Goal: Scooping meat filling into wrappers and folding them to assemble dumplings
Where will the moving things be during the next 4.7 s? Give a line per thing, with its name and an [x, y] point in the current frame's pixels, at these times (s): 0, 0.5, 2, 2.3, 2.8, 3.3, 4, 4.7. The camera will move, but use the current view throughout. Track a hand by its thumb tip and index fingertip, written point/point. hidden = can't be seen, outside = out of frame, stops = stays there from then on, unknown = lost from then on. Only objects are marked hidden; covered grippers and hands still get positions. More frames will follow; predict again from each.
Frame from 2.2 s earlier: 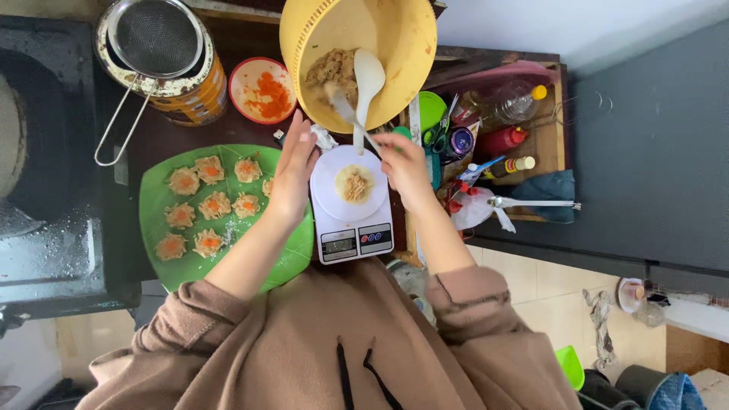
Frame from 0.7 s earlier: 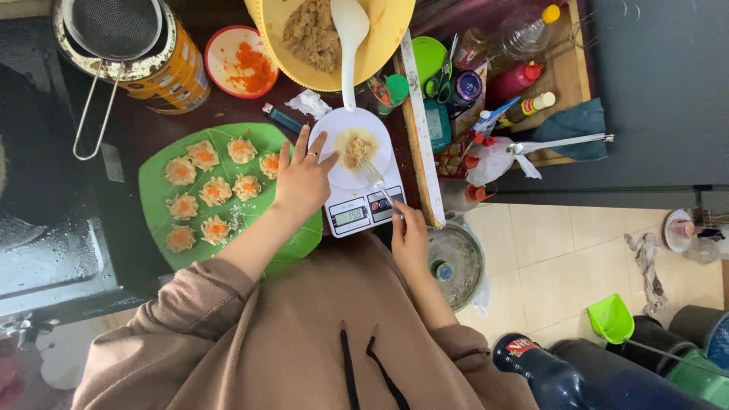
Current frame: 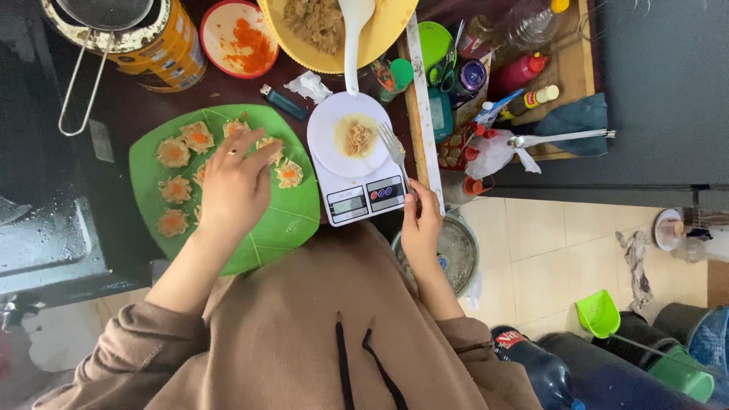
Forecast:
metal fork: [398, 157] [394, 158] [393, 169] [392, 169] [386, 155] [23, 53] outside outside
left hand: [262, 165]/[278, 150] [249, 178]/[261, 160] [254, 178]/[267, 160] [253, 176]/[267, 162] [241, 187]/[253, 175] [129, 309]/[138, 290] outside/[16, 335] outside
right hand: [410, 194]/[410, 182] [407, 193]/[405, 181] [402, 205]/[401, 192] [401, 204]/[400, 192] [407, 190]/[400, 175] [144, 103]/[117, 72] outside outside

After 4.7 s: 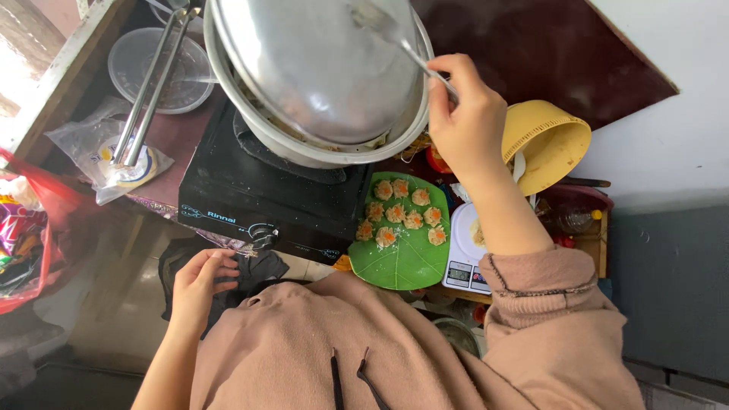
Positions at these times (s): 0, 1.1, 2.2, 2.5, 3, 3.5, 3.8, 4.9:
metal fork: [404, 46] [503, 47] [406, 52] [403, 40] [440, 28] [460, 46] [418, 54] [583, 95]
metal steamer lid: [319, 57] [405, 52] [322, 64] [320, 63] [352, 44] [373, 63] [346, 71] [334, 84]
left hand: [220, 255]/[236, 255] [227, 267]/[243, 269] [214, 276]/[232, 276] [214, 274]/[232, 274] [213, 272]/[231, 272] [219, 269]/[235, 268] [215, 272]/[232, 272] [261, 270]/[277, 271]
right hand: [435, 78]/[431, 70] [512, 62]/[515, 58] [437, 76]/[436, 78] [433, 57]/[433, 58] [459, 62]/[460, 59] [492, 76]/[491, 73] [457, 81]/[453, 77] [597, 128]/[601, 119]

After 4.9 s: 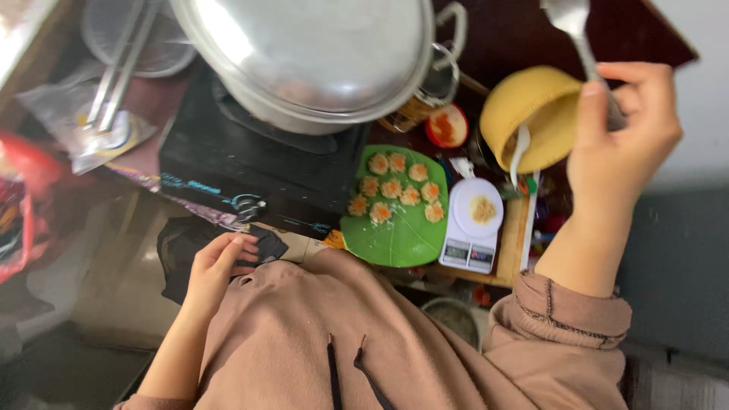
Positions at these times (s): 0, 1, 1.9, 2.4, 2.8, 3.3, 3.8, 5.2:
metal fork: [583, 48] [535, 151] [516, 164] stops
dumpling wrapper with meat filling: [483, 208] [483, 208] [464, 217] [477, 216] [470, 219] [459, 243] [494, 232] [508, 225]
left hand: [238, 240]/[255, 243] [470, 236]/[469, 236] [455, 206]/[454, 200] [450, 216]/[444, 198] [452, 221]/[445, 224] [435, 223]/[448, 229] [480, 211]/[488, 213] [498, 215]/[494, 205]
right hand: [597, 86]/[602, 76] [548, 170]/[544, 170] [575, 220]/[574, 211] [465, 236]/[479, 234] [468, 232]/[472, 234] [468, 258]/[472, 259] [501, 247]/[506, 244] [516, 235]/[524, 230]

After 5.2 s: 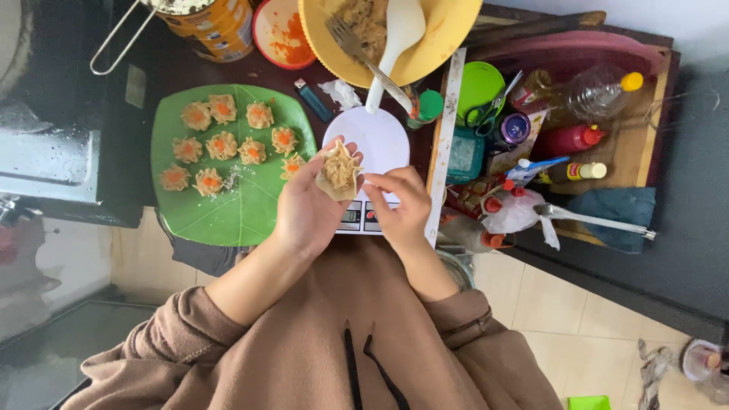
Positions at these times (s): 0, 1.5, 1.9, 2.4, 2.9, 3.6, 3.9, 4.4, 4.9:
metal fork: [370, 66] [370, 66] [370, 66] [370, 66] [370, 66] [361, 56] [368, 46] [337, 161] [346, 172]
dumpling wrapper with meat filling: [339, 172] [327, 170] [326, 167] [324, 167] [321, 165] [284, 166] [273, 164] [306, 149] [319, 150]
left hand: [319, 160]/[340, 140] [304, 167]/[322, 146] [298, 163]/[316, 150] [299, 166]/[315, 149] [292, 165]/[306, 150] [276, 142]/[282, 137] [266, 138]/[273, 130] [297, 130]/[307, 126] [298, 133]/[317, 126]
right hand: [365, 183]/[366, 176] [346, 177]/[342, 174] [337, 181]/[341, 176] [337, 178]/[338, 175] [330, 178]/[330, 178] [383, 76]/[403, 66] [386, 56]/[384, 54] [368, 177]/[358, 175] [377, 190]/[368, 189]

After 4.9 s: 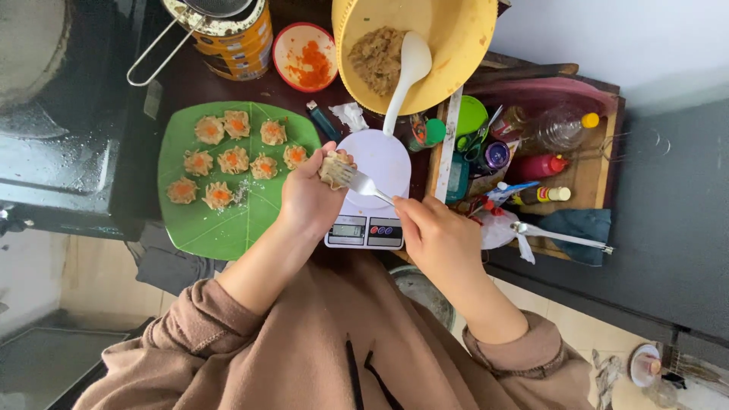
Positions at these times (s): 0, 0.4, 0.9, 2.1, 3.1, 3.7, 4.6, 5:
metal fork: [375, 190] [369, 195] [368, 192] [409, 132] [386, 88] stops
dumpling wrapper with meat filling: [336, 170] [329, 171] [328, 173] [332, 174] [320, 249] [333, 251] [296, 221] [174, 229]
left hand: [318, 153]/[334, 147] [316, 153]/[331, 146] [316, 153]/[330, 146] [309, 155]/[337, 144] [327, 186]/[361, 212] [344, 190]/[364, 212] [291, 199]/[303, 193] [158, 213]/[177, 201]
right hand: [403, 207]/[394, 207] [397, 209]/[389, 209] [393, 208]/[387, 206] [431, 165]/[430, 158] [338, 239]/[335, 235] [343, 236]/[339, 232] [345, 187]/[339, 177] [313, 83]/[302, 70]

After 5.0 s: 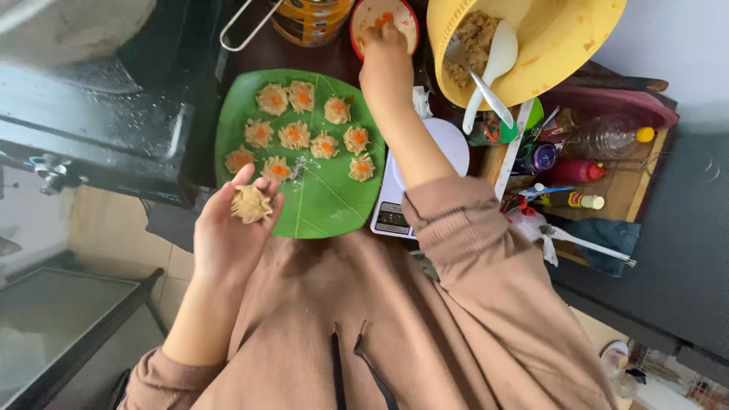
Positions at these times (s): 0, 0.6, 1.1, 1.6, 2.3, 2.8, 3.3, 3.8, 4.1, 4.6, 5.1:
dumpling wrapper with meat filling: [251, 204] [209, 205] [226, 188] [332, 149] [350, 158] [321, 232] [313, 178] stops
left hand: [233, 184]/[247, 172] [188, 184]/[213, 172] [206, 170]/[231, 159] [313, 123]/[342, 116] [332, 134]/[362, 125] [295, 185]/[325, 194] [261, 188]/[290, 184] [280, 201]/[289, 195] [78, 190]/[95, 185] outside outside
right hand: [381, 57]/[373, 41] [394, 50]/[396, 38] [390, 43]/[383, 41] [348, 155]/[347, 150] [374, 172]/[355, 161] [319, 247]/[305, 217] [318, 193]/[310, 171] [361, 201]/[371, 201] [377, 196]/[382, 190] [313, 201]/[315, 195] [316, 238]/[314, 233]

